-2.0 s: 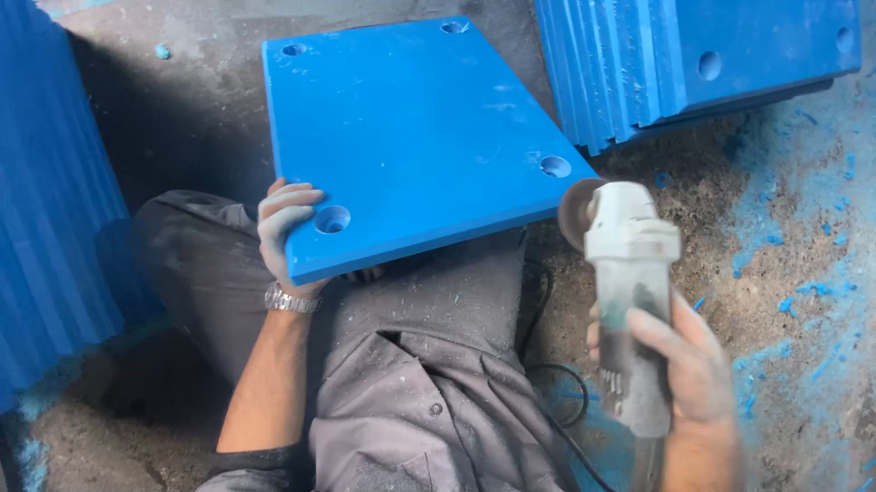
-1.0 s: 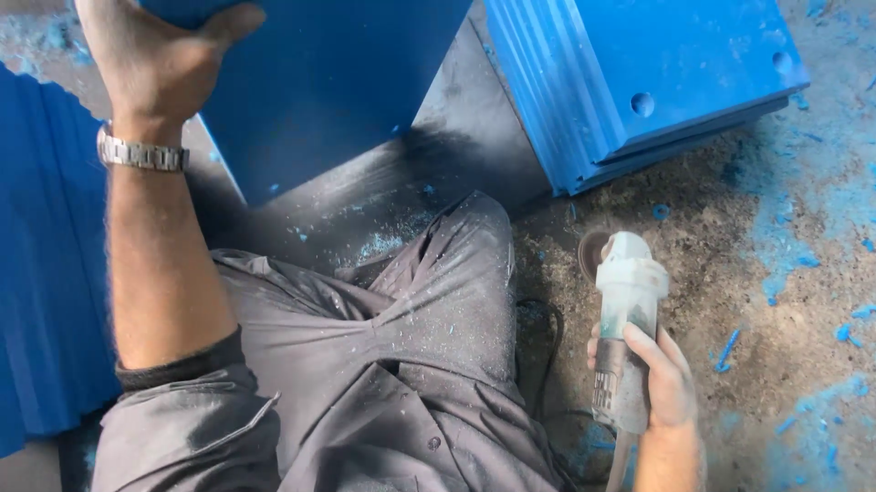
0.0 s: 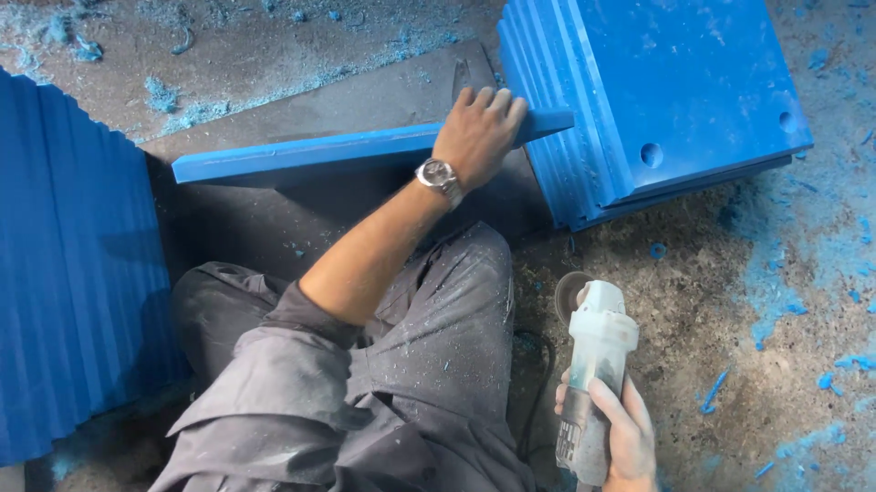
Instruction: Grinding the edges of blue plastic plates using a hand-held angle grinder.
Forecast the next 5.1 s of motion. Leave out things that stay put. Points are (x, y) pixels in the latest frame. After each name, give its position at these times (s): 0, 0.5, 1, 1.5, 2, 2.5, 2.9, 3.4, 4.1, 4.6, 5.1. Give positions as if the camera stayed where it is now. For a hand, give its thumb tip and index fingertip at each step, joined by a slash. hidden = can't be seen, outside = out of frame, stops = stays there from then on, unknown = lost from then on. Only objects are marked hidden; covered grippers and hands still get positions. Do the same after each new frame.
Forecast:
white angle grinder: (595, 369) (560, 354) (520, 356) (314, 384) (416, 353) (584, 310) (398, 372) (312, 380) (627, 279) (612, 344) (600, 376)
blue plastic plate with corner holes: (370, 153) (367, 161) (378, 196) (355, 221) (366, 222) (373, 224) (369, 220) (356, 218) (369, 228) (339, 182) (411, 156)
left hand: (505, 127)/(511, 107) (264, 184)/(193, 148) (277, 243)/(221, 227) (288, 294)/(242, 275) (291, 292)/(245, 278) (291, 294)/(245, 281) (300, 296)/(247, 277) (303, 294)/(239, 264) (295, 299)/(245, 282) (296, 231)/(268, 206) (455, 129)/(437, 85)
right hand: (597, 383)/(586, 361) (558, 372)/(549, 346) (506, 386)/(510, 347) (312, 444)/(323, 354) (407, 394)/(414, 342) (567, 334)/(574, 299) (392, 415)/(394, 362) (296, 417)/(316, 358) (625, 285)/(616, 269) (612, 366)/(600, 337) (600, 404)/(587, 354)

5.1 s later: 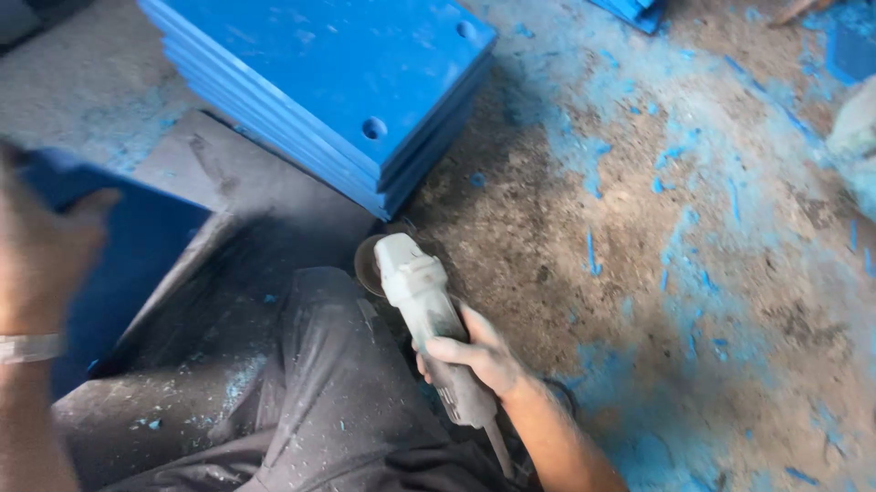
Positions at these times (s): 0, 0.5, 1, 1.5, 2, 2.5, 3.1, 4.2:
white angle grinder: (428, 323) (411, 326) (391, 348) outside outside (316, 299) (138, 438) outside
blue plastic plate with corner holes: (103, 260) (73, 333) (29, 345) (100, 345) (69, 360) (105, 346) (98, 348) (79, 361)
left hand: (136, 207)/(66, 185) (178, 242)/(155, 199) outside (44, 444)/outside (27, 460)/outside (60, 439)/outside (50, 433)/outside (39, 458)/outside
right hand: (431, 348)/(417, 310) (430, 334)/(418, 319) (418, 352)/(407, 326) outside/(256, 437) outside (355, 313)/(349, 275) (237, 447)/(231, 366) outside/(298, 448)

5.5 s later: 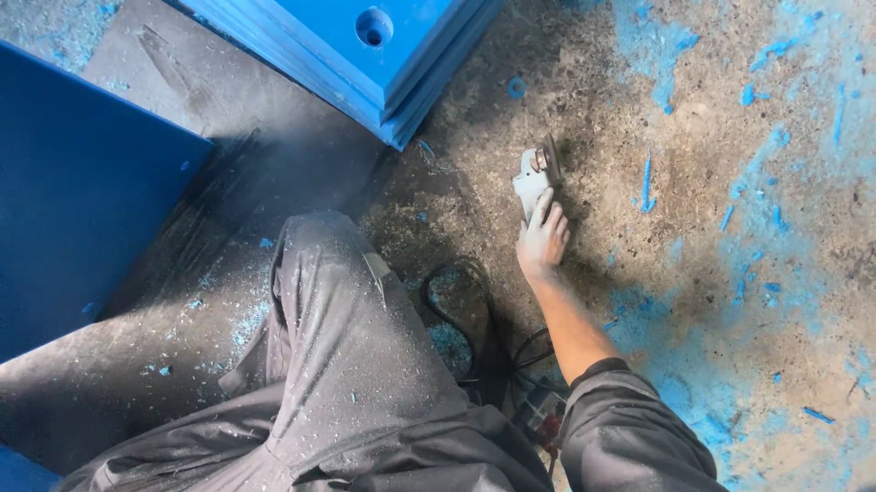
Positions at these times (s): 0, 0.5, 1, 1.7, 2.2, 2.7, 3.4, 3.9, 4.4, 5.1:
white angle grinder: (537, 194) (535, 195) (515, 201) (469, 229) stops
blue plastic plate with corner holes: hidden hidden outside (150, 329) (207, 357) outside outside outside hidden hidden
blue plastic plate with corner holes: (363, 21) (363, 21) (363, 21) (363, 21) (363, 21) (363, 21) (363, 21) (363, 21) (363, 21) outside
right hand: (523, 223)/(554, 187) (526, 233)/(543, 191) (498, 231)/(516, 202) (251, 135)/(241, 150) (370, 209)/(362, 234) (29, 397)/(11, 398) outside outside (250, 174)/(259, 142) (391, 159)/(361, 109)

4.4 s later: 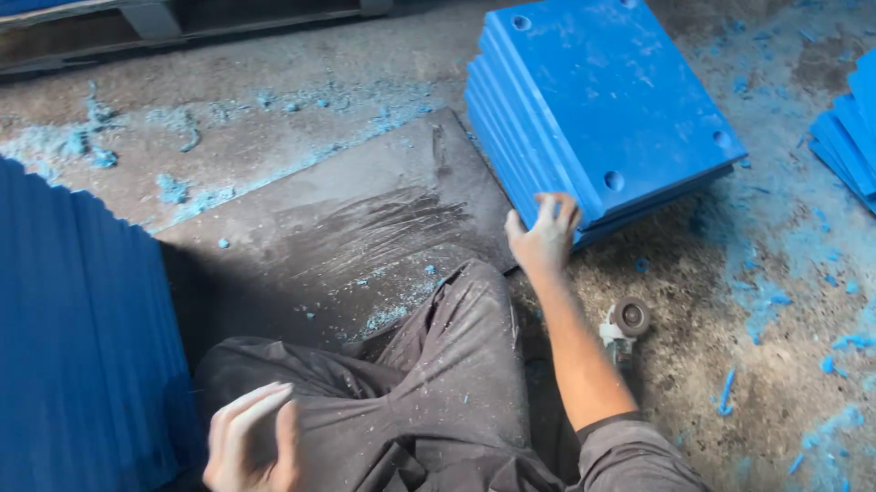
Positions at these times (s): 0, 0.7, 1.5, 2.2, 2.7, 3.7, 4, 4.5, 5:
blue plastic plate with corner holes: (619, 93) (596, 114) (601, 257) (362, 239) (362, 239) (355, 224) (358, 232) (355, 225) (371, 238)
left hand: (288, 402)/(277, 397) (461, 292)/(453, 292) (338, 122)/(355, 120) (174, 278)/(167, 281) (466, 440)/(509, 438) (481, 390)/(489, 354) (183, 273)/(130, 280) (211, 257)/(169, 250) (394, 241)/(357, 204)
right hand: (509, 216)/(531, 202) (575, 256)/(585, 216) (767, 378)/(764, 376) (531, 159)/(509, 181) (534, 149)/(511, 172) (537, 139)/(503, 160) (523, 143)/(505, 164) (515, 142)/(503, 161) (555, 313)/(570, 313)

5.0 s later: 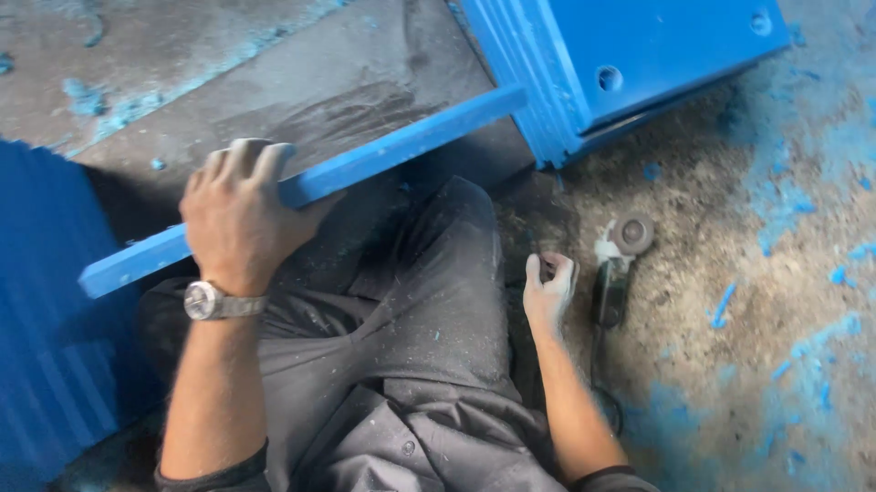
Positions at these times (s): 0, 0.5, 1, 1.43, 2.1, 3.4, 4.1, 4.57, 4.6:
white angle grinder: (617, 268) (608, 267) (593, 286) (608, 194) (563, 175) (491, 201) (481, 201) (366, 245) (386, 237)
blue plastic plate with corner holes: (312, 186) (318, 151) (295, 178) (292, 187) (299, 187) (298, 194) (296, 189) (286, 179) (283, 179)
left hand: (335, 192)/(280, 149) (295, 186)/(257, 154) (323, 186)/(267, 169) (323, 194)/(266, 169) (326, 195)/(273, 178) (326, 200)/(272, 178) (285, 217)/(249, 188) (234, 218)/(180, 203) (226, 220)/(170, 208)
right hand: (536, 253)/(552, 251) (577, 279)/(615, 283) (575, 304)/(576, 288) (592, 241)/(593, 195) (545, 201)/(558, 165) (486, 233)/(495, 195) (485, 223)/(488, 189) (387, 264)/(395, 221) (404, 254)/(410, 215)

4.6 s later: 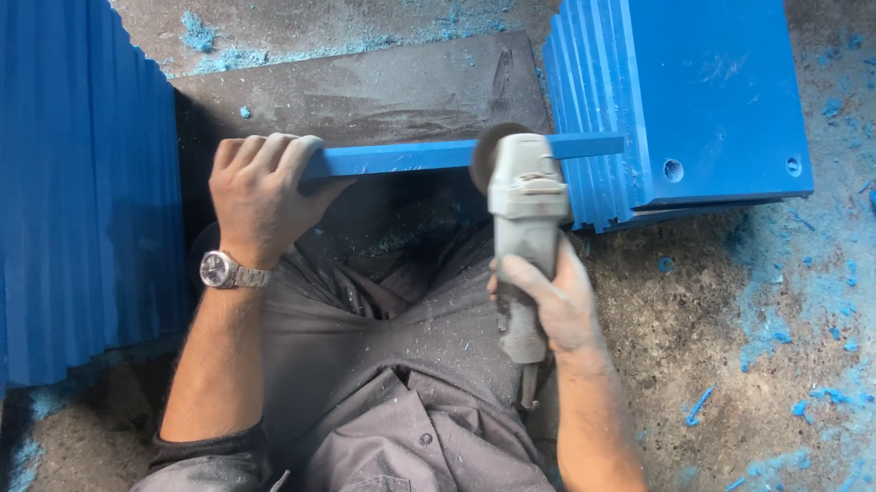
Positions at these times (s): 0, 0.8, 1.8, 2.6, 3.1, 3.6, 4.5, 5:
white angle grinder: (526, 239) (497, 251) (439, 263) (316, 270) (412, 267) (341, 286) (491, 286) (483, 289)
blue plastic plate with corner holes: (418, 159) (411, 178) (425, 171) (421, 178) (417, 175) (422, 178) (430, 182) (421, 191)
left hand: (351, 175)/(314, 147) (310, 190)/(269, 168) (318, 197)/(267, 175) (313, 197)/(267, 175) (321, 199)/(266, 175) (311, 195)/(269, 175) (323, 205)/(277, 179) (315, 201)/(276, 178)
right hand: (510, 260)/(515, 228) (495, 263)/(489, 240) (434, 283)/(438, 253) (310, 296)/(329, 254) (399, 284)/(409, 253) (326, 317)/(343, 266) (483, 310)/(476, 271) (493, 318)/(485, 271)

